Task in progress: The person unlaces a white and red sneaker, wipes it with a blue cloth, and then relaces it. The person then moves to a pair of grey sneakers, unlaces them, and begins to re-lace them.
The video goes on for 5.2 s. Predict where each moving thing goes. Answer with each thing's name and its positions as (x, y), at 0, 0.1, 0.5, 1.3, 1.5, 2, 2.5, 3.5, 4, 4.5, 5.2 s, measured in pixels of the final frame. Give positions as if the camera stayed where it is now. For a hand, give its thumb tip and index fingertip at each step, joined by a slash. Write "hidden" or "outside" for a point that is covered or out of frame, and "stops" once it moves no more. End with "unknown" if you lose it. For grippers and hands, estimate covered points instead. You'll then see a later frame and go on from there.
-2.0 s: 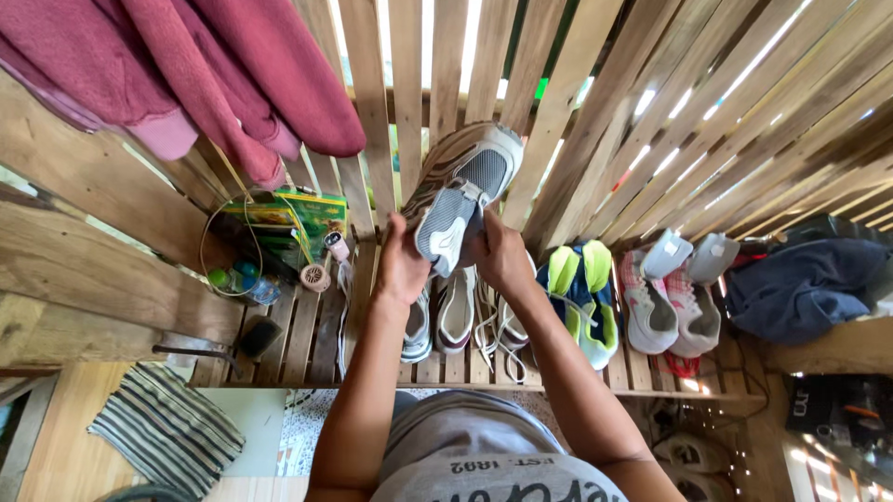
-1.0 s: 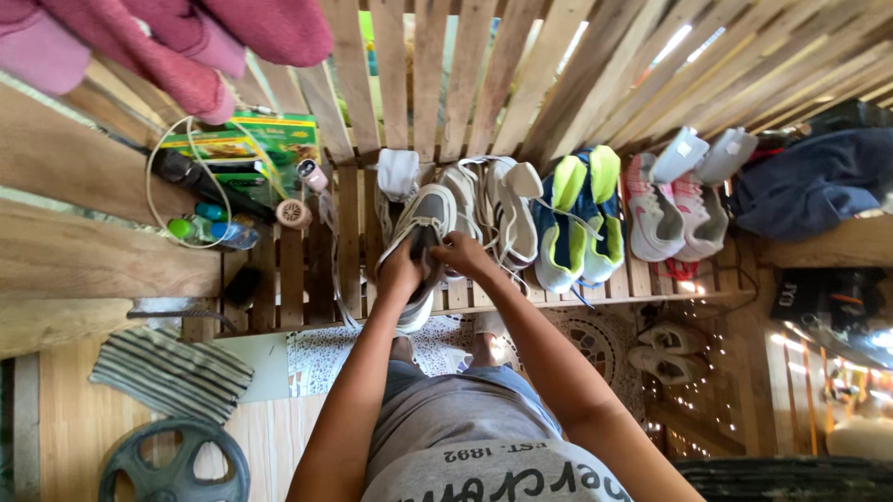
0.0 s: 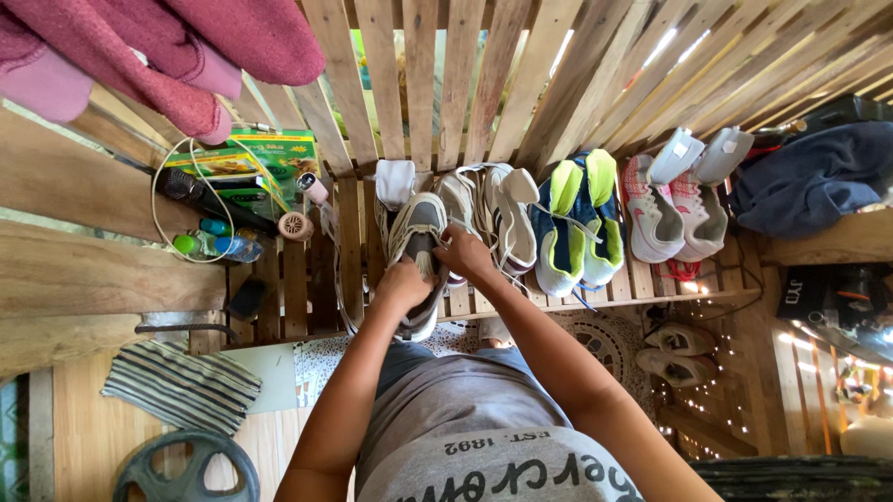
white shoelace: (420, 229) (420, 228) (415, 229) (435, 210) (430, 218) (424, 222) (427, 225) (423, 226) stops
left hand: (435, 279)/(402, 258) (429, 276)/(406, 264) (422, 292)/(405, 287) (415, 216)/(416, 218) (418, 216)/(416, 203) (428, 220)/(426, 226) (412, 227)/(412, 221) (415, 231)/(415, 223) (411, 234)/(414, 222) (416, 236)/(417, 225) (405, 230)/(397, 224)
right hand: (436, 251)/(446, 238) (436, 249)/(445, 236) (432, 241)/(441, 238) (461, 201)/(463, 208) (458, 202)/(460, 208) (431, 235)/(428, 213) (444, 226)/(444, 219) (435, 232)/(437, 226) (432, 230)/(432, 227) (432, 232)/(432, 219) (431, 240)/(433, 225)

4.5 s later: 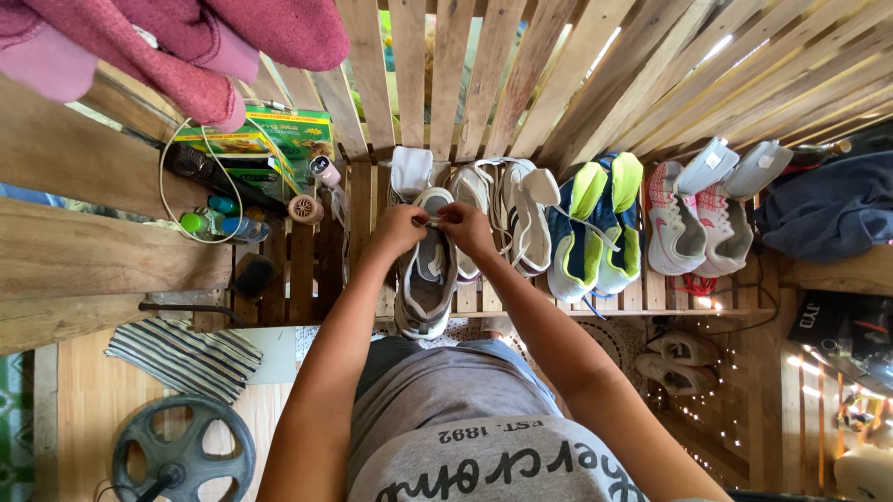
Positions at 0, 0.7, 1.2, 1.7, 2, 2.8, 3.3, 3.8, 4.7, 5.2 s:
grey and white sneaker: (426, 266) (426, 264) (423, 264) (421, 259) (421, 258) (424, 265) (415, 276) (440, 264) (480, 269) (520, 280)
white shoelace: (433, 219) (427, 220) (408, 218) (379, 210) (375, 230) (447, 220) (444, 225) (409, 211) (445, 215) (486, 149)
left hand: (424, 230)/(426, 219) (414, 223)/(406, 216) (386, 224)/(382, 204) (311, 207)/(312, 213) (303, 217)/(305, 211) (403, 210)/(407, 205) (407, 201)/(404, 191) (359, 199)/(362, 195) (414, 207)/(415, 201) (455, 171)/(459, 175)
right hand: (441, 226)/(442, 213) (440, 235)/(442, 219) (434, 239)/(444, 217) (447, 237)/(455, 220) (441, 231)/(452, 214) (472, 227)/(476, 220) (491, 211)/(498, 204) (460, 228)/(465, 222) (511, 178)/(505, 161) (563, 138)/(549, 127)

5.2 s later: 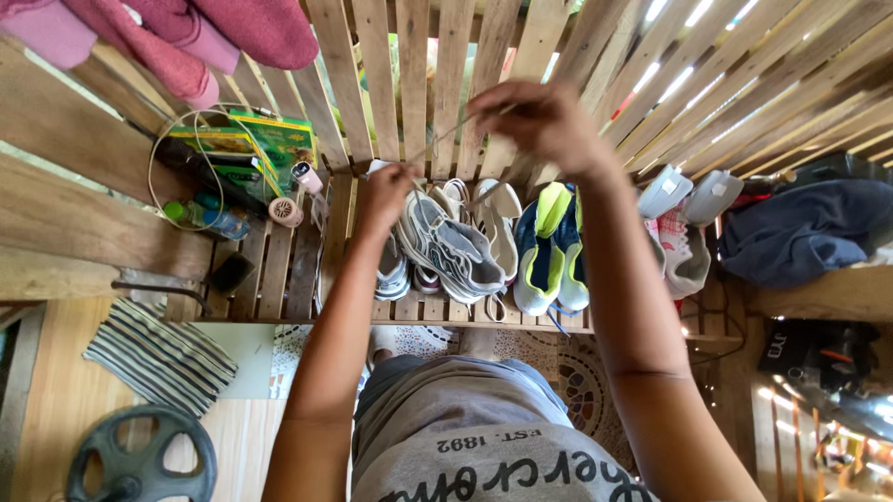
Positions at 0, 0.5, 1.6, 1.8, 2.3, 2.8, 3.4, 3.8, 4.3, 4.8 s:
grey and white sneaker: (451, 247) (455, 242) (433, 205) (437, 212) stops
white shoelace: (435, 142) (441, 167) (429, 187) (422, 188) (390, 185) (393, 181) (378, 197) (359, 249) (454, 333) (448, 383)
left hand: (417, 169)/(422, 174) (430, 140)/(434, 149) (417, 209)/(414, 200) (386, 217)/(394, 211) (335, 193)/(340, 188) (340, 193)/(342, 187) (273, 201)/(272, 195) (311, 278)/(318, 269) (421, 384)/(434, 376) (436, 383)/(455, 349)
right hand: (486, 121)/(473, 110) (474, 241)/(475, 217) (453, 211)/(465, 205) (505, 182)/(501, 183) (632, 154)/(611, 177) (450, 212)/(453, 201) (467, 214)/(469, 200) (508, 219)/(508, 206) (482, 377)/(467, 356) (476, 395)/(466, 357)

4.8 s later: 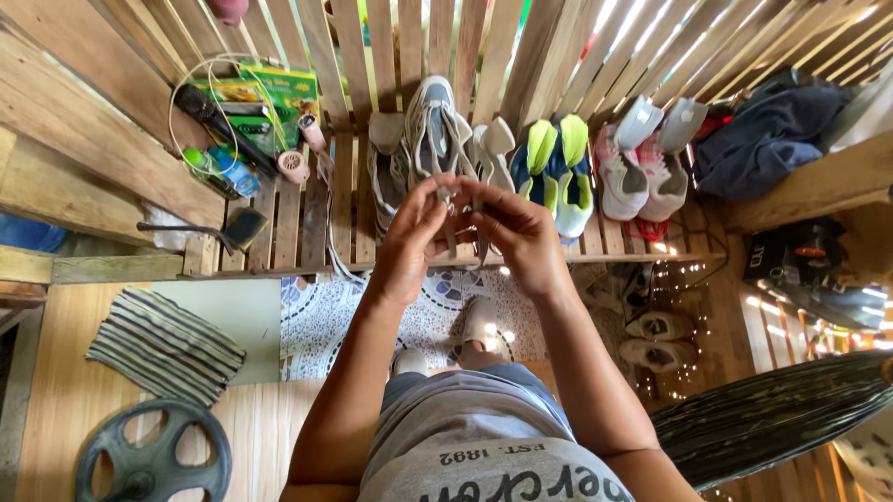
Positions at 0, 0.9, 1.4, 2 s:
white shoelace: (451, 209) (410, 200) (439, 159) (458, 147)
left hand: (440, 204)/(454, 179) (399, 245)/(415, 255) (410, 171)/(436, 184) (431, 109)/(450, 106)
right hand: (478, 219)/(466, 185) (430, 172)/(398, 179) (444, 185)/(430, 196) (481, 183)/(483, 201)

